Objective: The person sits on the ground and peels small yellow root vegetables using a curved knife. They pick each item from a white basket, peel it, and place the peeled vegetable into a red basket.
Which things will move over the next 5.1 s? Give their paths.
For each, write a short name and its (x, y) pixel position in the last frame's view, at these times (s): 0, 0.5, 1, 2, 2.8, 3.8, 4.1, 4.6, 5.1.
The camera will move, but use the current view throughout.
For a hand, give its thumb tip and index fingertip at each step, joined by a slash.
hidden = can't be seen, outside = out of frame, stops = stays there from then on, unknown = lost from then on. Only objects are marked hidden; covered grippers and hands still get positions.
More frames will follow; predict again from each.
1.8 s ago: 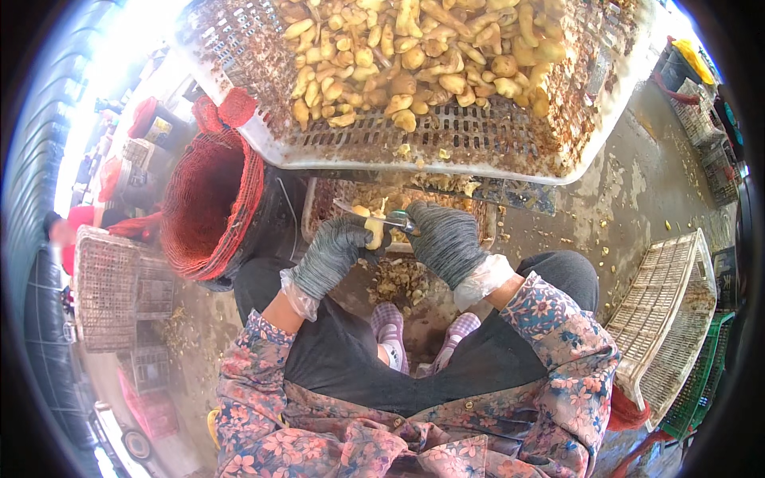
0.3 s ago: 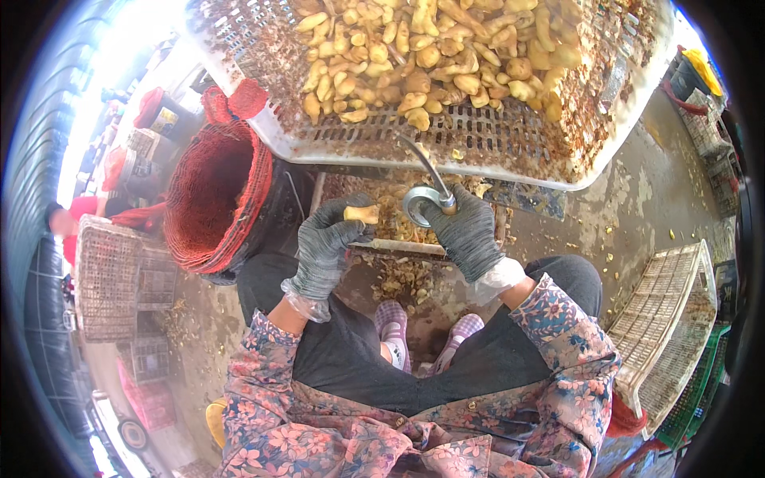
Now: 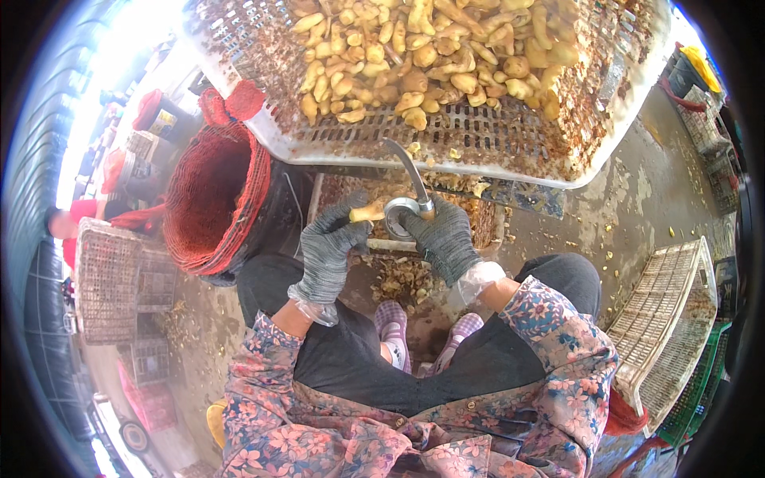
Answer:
curved knife: (418, 186) (424, 184) (392, 234) (406, 207) (449, 151) (434, 162) (410, 175) stops
round metal peeler: (402, 216) (406, 204) (411, 222) (423, 209) (417, 187) (401, 202) (385, 218) (381, 223) (388, 215)
small slender ginger piece: (367, 213) (389, 226) (372, 224) (369, 233) (368, 229) (358, 221) (363, 234) (348, 225) (349, 221)
left hand: (366, 228)/(359, 199) (391, 245)/(386, 213) (377, 247)/(378, 229) (353, 235)/(371, 230) (369, 241)/(363, 224) (358, 237)/(361, 216) (371, 257)/(371, 227) (348, 225)/(346, 207) (350, 231)/(343, 212)
right hand: (398, 221)/(412, 212) (410, 207)/(421, 195) (427, 236)/(423, 218) (425, 218)/(429, 209) (409, 188)/(416, 191) (402, 193)/(408, 201) (384, 209)/(392, 208) (386, 206)/(395, 211) (387, 209)/(398, 203)

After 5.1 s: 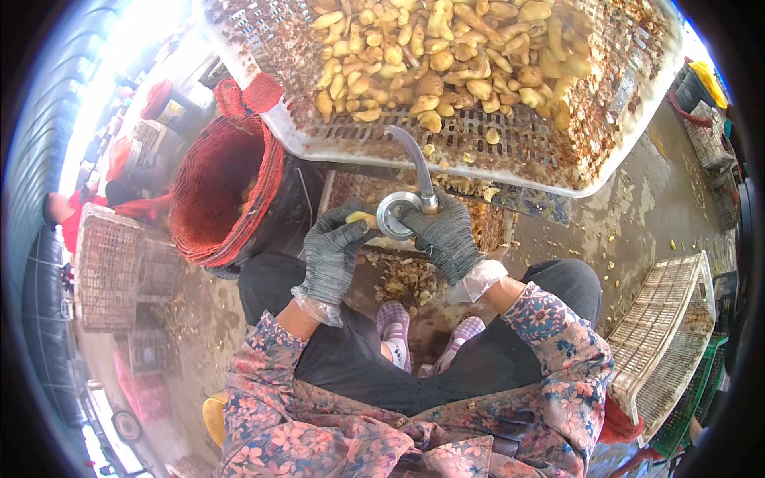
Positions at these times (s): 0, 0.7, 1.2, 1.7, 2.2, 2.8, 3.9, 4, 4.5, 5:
curved knife: (424, 182) (426, 188) (430, 179) (444, 166) (463, 177) (456, 196) (447, 199) (446, 195) (493, 168) (467, 189)
round metal peeler: (399, 215) (399, 215) (395, 215) (411, 205) (434, 215) (432, 234) (428, 236) (427, 232) (450, 192) (427, 209)
small slender ginger piece: (361, 219) (352, 215) (358, 221) (344, 217) hidden hidden hidden hidden hidden hidden
knobby branched ginger piece: hidden hidden hidden hidden hidden hidden (352, 89) (356, 100) (404, 249) (398, 238)
left hand: (361, 229)/(355, 210) (347, 221)/(344, 208) (359, 234)/(351, 210) (345, 231)/(338, 207) (275, 180)/(262, 158) (360, 96)/(353, 82) (351, 95)/(337, 79) (349, 94)/(339, 81) (399, 259)/(404, 235) (400, 242)/(394, 221)
right hand: (399, 209)/(409, 203) (398, 212)/(409, 201) (400, 211)/(406, 205) (413, 201)/(417, 199) (436, 210)/(440, 210) (431, 226)/(439, 226) (428, 231)/(435, 228) (426, 227)/(432, 221) (460, 185)/(451, 180) (438, 206)/(426, 204)

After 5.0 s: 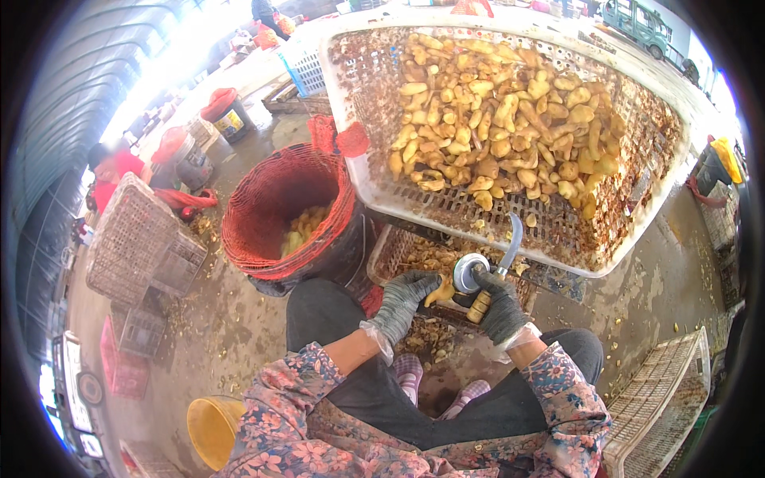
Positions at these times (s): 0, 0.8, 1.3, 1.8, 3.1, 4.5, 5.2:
curved knife: (506, 261) (506, 260) (523, 249) (499, 253) (453, 262) (425, 302) (422, 293)
round metal peeler: (471, 272) (470, 268) (484, 261) (471, 272) (466, 273) (442, 295) (437, 292)
knobby branched ginger piece: (440, 293) (439, 284) (421, 266) (418, 272) (423, 293) (417, 291) (417, 288)
left hand: (441, 296)/(439, 278) (438, 301)/(443, 273) (416, 275)/(419, 259) (422, 287)/(421, 269) (411, 290)/(427, 289) (413, 311)/(418, 287) (407, 293)/(419, 287)
right hand: (482, 271)/(469, 268) (479, 266)/(469, 264) (490, 255)/(485, 257) (473, 271)/(482, 264) (466, 279)/(475, 272) (453, 310)/(456, 291) (445, 308)/(451, 290)

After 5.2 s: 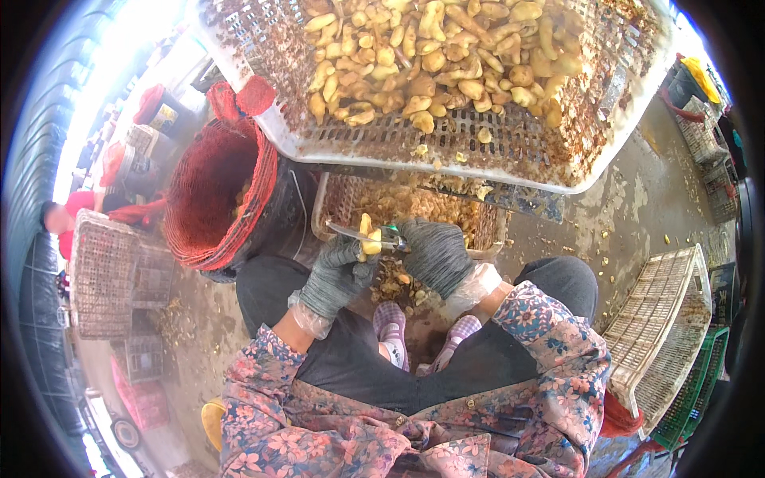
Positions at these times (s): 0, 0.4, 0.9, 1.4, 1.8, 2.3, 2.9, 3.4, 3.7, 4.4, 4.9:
curved knife: (375, 240) (376, 231) (381, 216) (381, 252) (381, 257) (378, 253) (376, 232) (378, 246) (375, 254) (372, 246) (394, 215)
round metal peeler: (392, 235) (394, 224) (403, 218) (399, 243) (398, 245) (395, 235) (393, 222) (389, 239) (390, 245) (388, 232) (398, 222)
right hand: (405, 251)/(407, 231) (399, 242)/(411, 228) (414, 222)/(423, 211) (411, 259)/(409, 239) (410, 258)/(401, 237) (402, 255)/(396, 231) (398, 239)/(402, 215) (404, 250)/(395, 231) (400, 253)/(392, 234) (394, 245)/(391, 225) (405, 230)/(410, 218)

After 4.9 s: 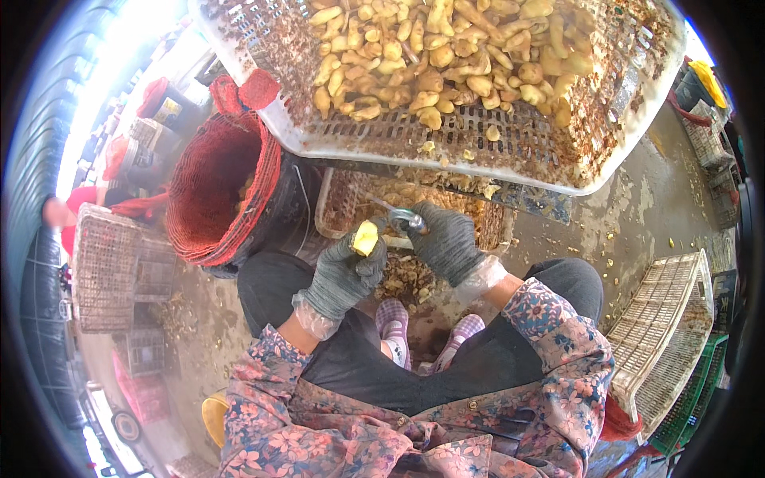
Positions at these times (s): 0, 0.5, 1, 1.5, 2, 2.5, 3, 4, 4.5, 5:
curved knife: (399, 213) (384, 240) (430, 192) (463, 183) (492, 177) (444, 185) (455, 179) (500, 152) (416, 218) (414, 216)
round metal peeler: (403, 220) (401, 231) (428, 209) (441, 207) (464, 201) (436, 203) (436, 207) (463, 186) (422, 244) (425, 242)
oblong yellow ginger piece: (424, 100) (424, 100) (424, 100) (424, 100) (424, 97) (385, 171) (389, 206) (379, 205) (359, 199) (356, 201)
left hand: (368, 241)/(380, 229) (387, 270)/(390, 241) (358, 243)/(347, 209) (296, 166)/(282, 139) (430, 101)/(408, 97) (395, 191)/(382, 149) (396, 221)/(386, 194) (392, 222)/(382, 184) (374, 214)/(362, 177) (372, 213)/(358, 181)
right hand: (410, 228)/(415, 216) (411, 242)/(409, 224) (432, 214)/(440, 200) (441, 206)/(453, 195) (467, 200)/(474, 194) (438, 211)/(449, 195) (433, 209)/(445, 191) (459, 181)/(465, 183) (421, 248)/(434, 232) (421, 250)/(430, 234)

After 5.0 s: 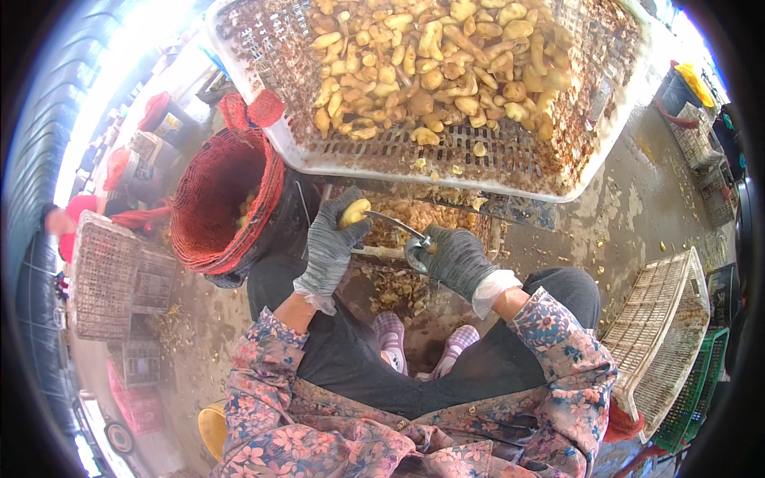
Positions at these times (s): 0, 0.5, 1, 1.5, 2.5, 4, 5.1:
curved knife: (408, 228) (421, 214) (403, 236) (424, 213) (440, 190) (455, 171) (444, 168)
round metal peeler: (418, 252) (421, 235) (411, 262) (426, 239) (403, 214) (420, 202) (412, 199)
oblong yellow ginger piece: (354, 213) (351, 211) (355, 214) (351, 218) (376, 229) (367, 235) (360, 242)
left hand: (368, 225)/(356, 195) (365, 225)/(353, 194) (367, 228)/(356, 197) (363, 231)/(349, 202) (388, 247)/(376, 215) (382, 254)/(382, 244) (357, 225)/(370, 235)
right hand: (414, 259)/(422, 245) (422, 236)/(435, 225) (408, 267)/(423, 253) (426, 236)/(442, 225) (410, 210)/(406, 216) (420, 198)/(427, 201) (403, 207)/(410, 205)

